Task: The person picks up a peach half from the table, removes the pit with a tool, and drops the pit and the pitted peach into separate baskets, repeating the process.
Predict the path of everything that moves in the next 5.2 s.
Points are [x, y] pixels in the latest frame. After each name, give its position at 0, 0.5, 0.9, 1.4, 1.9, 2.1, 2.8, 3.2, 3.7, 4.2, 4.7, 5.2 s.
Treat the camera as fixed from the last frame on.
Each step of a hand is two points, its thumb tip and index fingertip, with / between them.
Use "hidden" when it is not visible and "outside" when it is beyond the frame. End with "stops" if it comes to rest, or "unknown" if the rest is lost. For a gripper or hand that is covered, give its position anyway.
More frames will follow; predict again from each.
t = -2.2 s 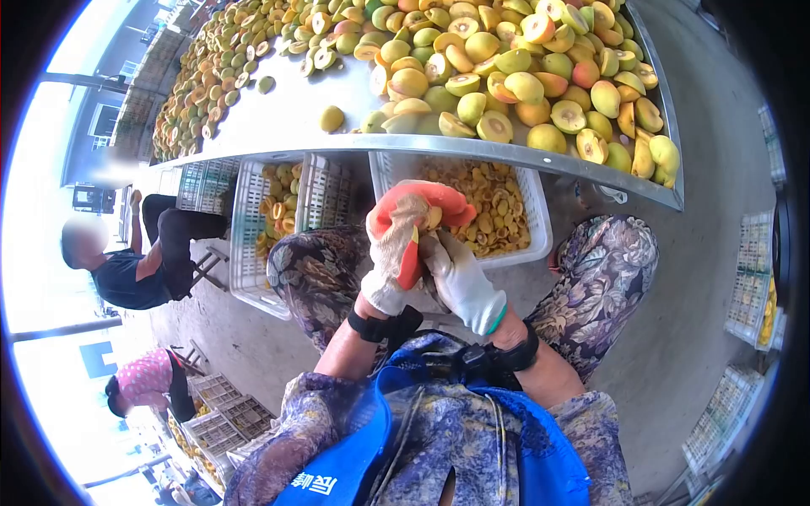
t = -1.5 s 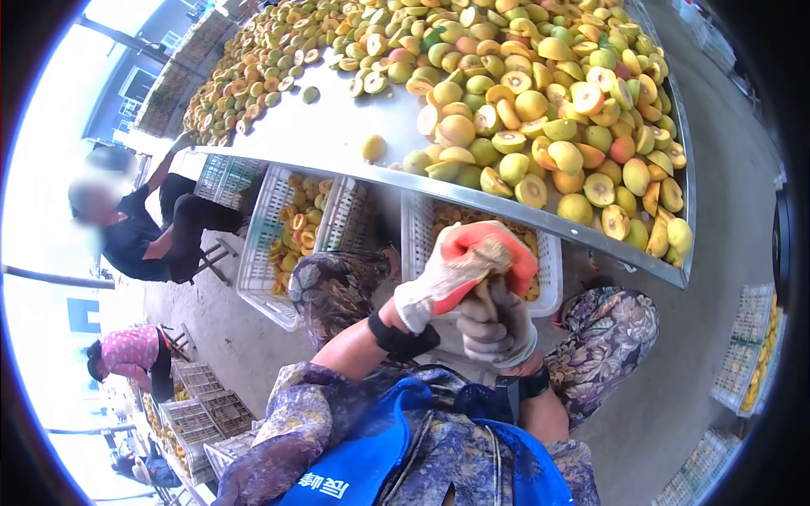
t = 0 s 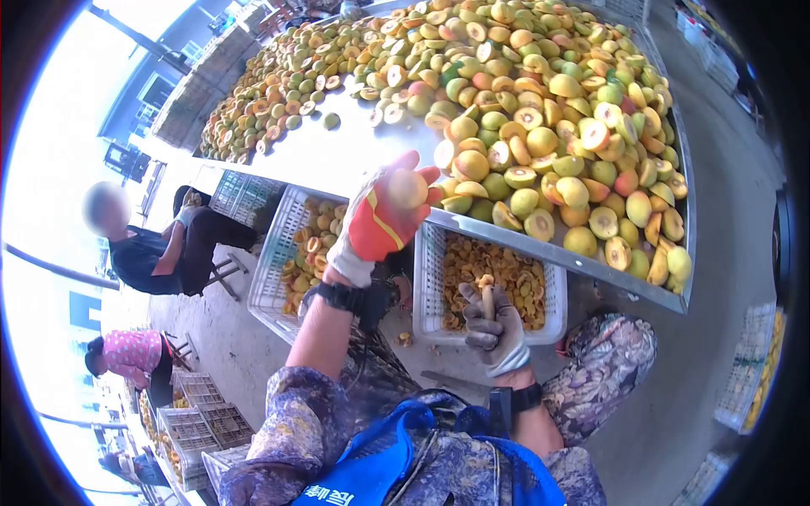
metal pitting tool with wooden handle: [489, 301] [500, 310] [480, 297] [472, 305] [470, 307] [468, 313] [478, 326] [471, 322] [488, 297] [486, 298] [513, 290] [464, 294]
yellow-green peach half: [406, 190] [460, 254] [474, 275] [482, 284] [488, 288] [489, 293] [489, 299] [480, 290] hidden hidden hidden hidden
orange-yellow peach half: hidden hidden hidden hidden hidden hidden hidden hidden hidden [475, 178] [485, 291] [438, 291]
left hand: [383, 171]/[411, 159] [449, 226]/[469, 212] [460, 251]/[480, 236] [469, 263]/[489, 255] [473, 270]/[493, 264] [477, 271]/[496, 275] [495, 284]/[508, 296] [482, 271]/[501, 282] [346, 205]/[335, 191] [464, 179]/[479, 167] [481, 278]/[496, 266] [430, 271]/[448, 263]
right hand: [504, 284]/[468, 287] [520, 286]/[488, 323] [483, 292]/[469, 302] [473, 297]/[465, 300] [473, 300]/[463, 301] [470, 304]/[458, 306] [497, 307]/[472, 351] [487, 301]/[458, 341] [502, 285]/[483, 303] [502, 281]/[473, 289] [496, 290]/[485, 294] [447, 291]/[447, 294]

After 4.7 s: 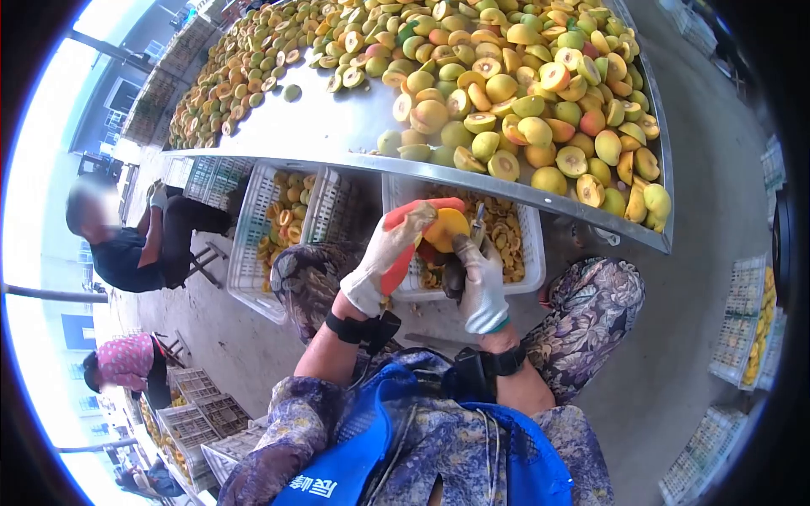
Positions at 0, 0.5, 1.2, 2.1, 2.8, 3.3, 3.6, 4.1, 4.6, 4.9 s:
metal pitting tool with wooden handle: [478, 230] [428, 240] [397, 275] [430, 258] [446, 250] [444, 254] [444, 256] [442, 259] [446, 263] [425, 267]
orange-yellow peach half: [445, 229] [399, 237] [385, 246] [328, 214] [339, 209] [346, 206] [349, 205] [250, 238] hidden hidden
left hand: [438, 215]/[456, 204] [388, 216]/[407, 208] [373, 224]/[399, 225] [319, 217]/[319, 204] [387, 184]/[386, 179] [379, 184]/[375, 176] [347, 193]/[354, 183] [247, 226]/[248, 211] [283, 213]/[274, 197] [270, 145]/[274, 127]
right hand: [460, 231]/[450, 237] [410, 237]/[411, 242] [389, 263]/[391, 293] [431, 241]/[428, 262] [438, 246]/[436, 258] [470, 263]/[471, 275] [442, 243]/[440, 258] [441, 248]/[438, 268] [440, 257]/[436, 272] [421, 260]/[420, 277]

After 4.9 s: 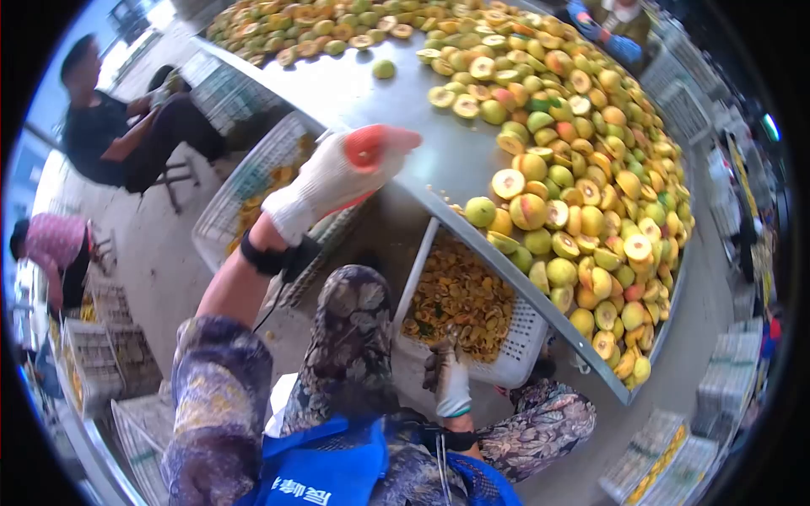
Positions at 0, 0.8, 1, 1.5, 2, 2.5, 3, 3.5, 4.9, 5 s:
metal pitting tool with wooden handle: [449, 344] [451, 349] [440, 358] [444, 348] [489, 360] [536, 370] [538, 368] [526, 363] [466, 369] [467, 368]
white plastic basket of pitted peach halves: [272, 202] [287, 220] [290, 226] [283, 216] stops
yellow peach half: [508, 183] [508, 183] [508, 183] [508, 183] [514, 184] [523, 353] [511, 356] [512, 353] [495, 364] [497, 364]
left hand: [393, 154]/[407, 133] [292, 288]/[294, 281] [293, 302]/[298, 289] [484, 174]/[493, 161] [515, 190]/[515, 168] [528, 352]/[530, 338] [528, 329]/[544, 331] [517, 343]/[533, 325] [516, 344]/[520, 356] [518, 346]/[521, 355]
right hand: [451, 338]/[438, 349] [448, 345]/[438, 354] [440, 343]/[429, 352] [446, 346]/[429, 357] [473, 345]/[464, 347] [530, 363]/[527, 357] [523, 364]/[524, 357] [513, 361]/[505, 353] [467, 363]/[463, 361] [468, 365]/[462, 362]

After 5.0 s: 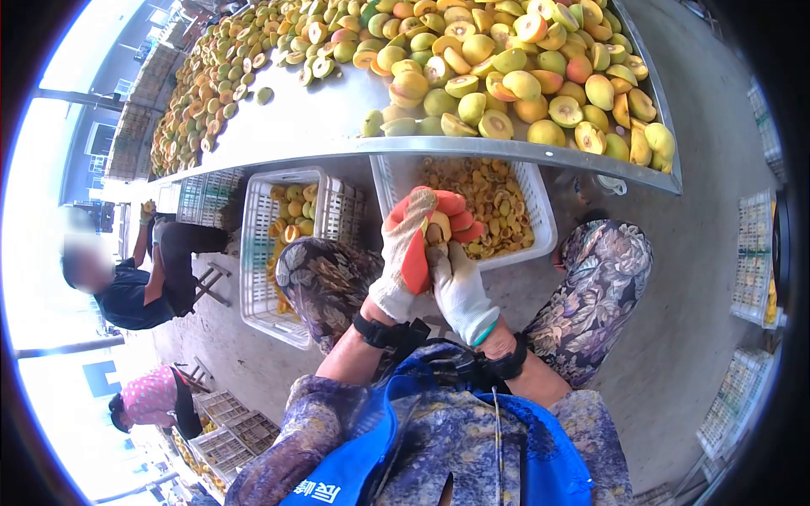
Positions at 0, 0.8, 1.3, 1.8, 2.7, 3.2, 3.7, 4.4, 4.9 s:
metal pitting tool with wooden handle: [438, 254] [440, 254] [450, 249] [447, 246] [392, 250] [449, 227] [444, 243] [445, 221] [448, 192]
yellow peach half: [437, 228] [444, 226] [453, 219] [451, 213] [378, 216] [450, 185] [323, 180] hidden hidden
large blushed yellow peach half: [408, 89] [408, 89] [408, 89] [408, 89] [408, 89] [408, 89] [408, 89] [411, 82] [377, 132]
left hand: [426, 195]/[451, 203] [435, 193]/[457, 200] [446, 186]/[467, 196] [443, 171]/[471, 188] [344, 186]/[400, 186] [437, 144]/[480, 169] [284, 144]/[325, 141] [414, 90]/[420, 69] [340, 112]/[375, 98]
right hand: [430, 250]/[433, 251] [435, 245]/[426, 254] [449, 233]/[439, 265] [450, 229]/[443, 275] [378, 239]/[368, 239] [445, 206]/[435, 246] [468, 204]/[456, 264] [459, 192]/[428, 204] [449, 189]/[430, 208]

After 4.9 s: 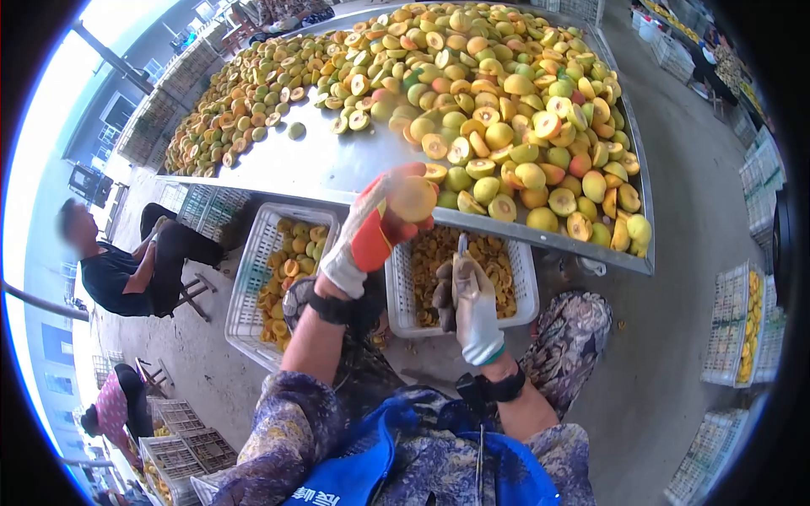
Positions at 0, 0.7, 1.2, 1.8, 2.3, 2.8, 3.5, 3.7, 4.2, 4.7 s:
metal pitting tool with wooden handle: [462, 259] [446, 278] hidden hidden hidden [469, 278] [461, 279] [463, 267] [443, 276] [433, 286]
large blushed yellow peach half: [411, 199] [448, 251] [447, 260] hidden hidden [370, 226] hidden hidden hidden hidden
green peach half: [395, 187] [395, 187] [395, 187] [395, 187] [395, 187] [394, 188] [394, 191] [376, 165] [409, 257] [421, 271]
left hand: [394, 179]/[419, 171] [432, 235]/[453, 223] [436, 240]/[455, 241] [375, 266]/[391, 276] [429, 283]/[433, 270] [350, 190]/[372, 193] [396, 186]/[407, 176] [372, 150]/[385, 138] [383, 238]/[419, 234] [406, 247]/[439, 253]
right hand: [465, 257]/[443, 270] [445, 274]/[438, 273] [435, 295]/[430, 291] [395, 310]/[389, 323] [435, 301]/[436, 339] [488, 259]/[475, 287] [474, 261]/[451, 279] [477, 252]/[453, 276] [437, 276]/[434, 289] [425, 286]/[428, 291]

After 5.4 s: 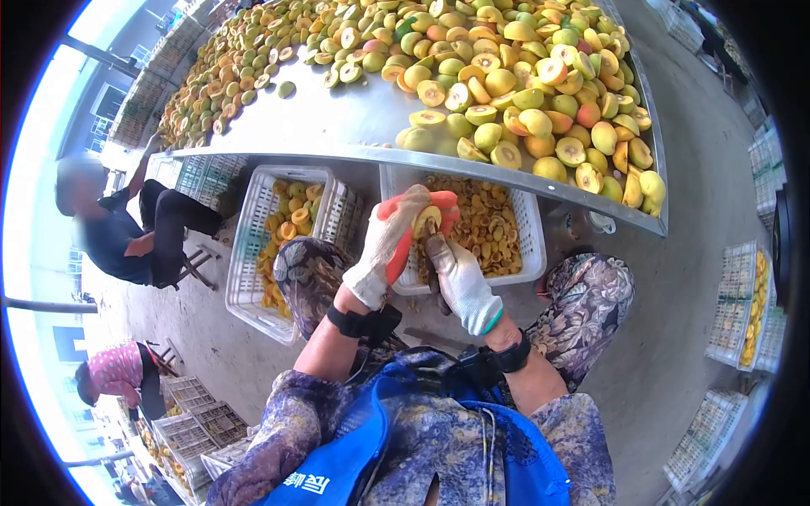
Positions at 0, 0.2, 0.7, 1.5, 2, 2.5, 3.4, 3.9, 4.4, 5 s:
metal pitting tool with wooden handle: [434, 245] [429, 247] [425, 254] [448, 238] [470, 232] [450, 245] [504, 202] [505, 216] [495, 207] [451, 231]
green peach half: [427, 221] [426, 222] [428, 230] [390, 200] [366, 181] hidden hidden hidden hidden hidden
yellow peach half: [428, 118] [428, 118] [428, 118] [428, 118] [428, 118] [428, 118] [460, 197] [453, 212] [443, 204] [444, 210]
left hand: [421, 188]/[447, 200] [412, 196]/[449, 197] [430, 205]/[452, 215] [443, 190]/[473, 218] [338, 153]/[378, 142] [373, 139]/[362, 123] [475, 222]/[471, 147] [426, 185]/[458, 157] [433, 173]/[453, 161] [436, 188]/[456, 174]
right hand: [428, 238]/[421, 251] [426, 240]/[418, 249] [421, 252]/[410, 256] [466, 229]/[448, 279] [488, 214]/[465, 238] [466, 222]/[441, 253] [487, 203]/[477, 203] [474, 221]/[480, 213] [474, 212]/[477, 212] [447, 228]/[452, 231]

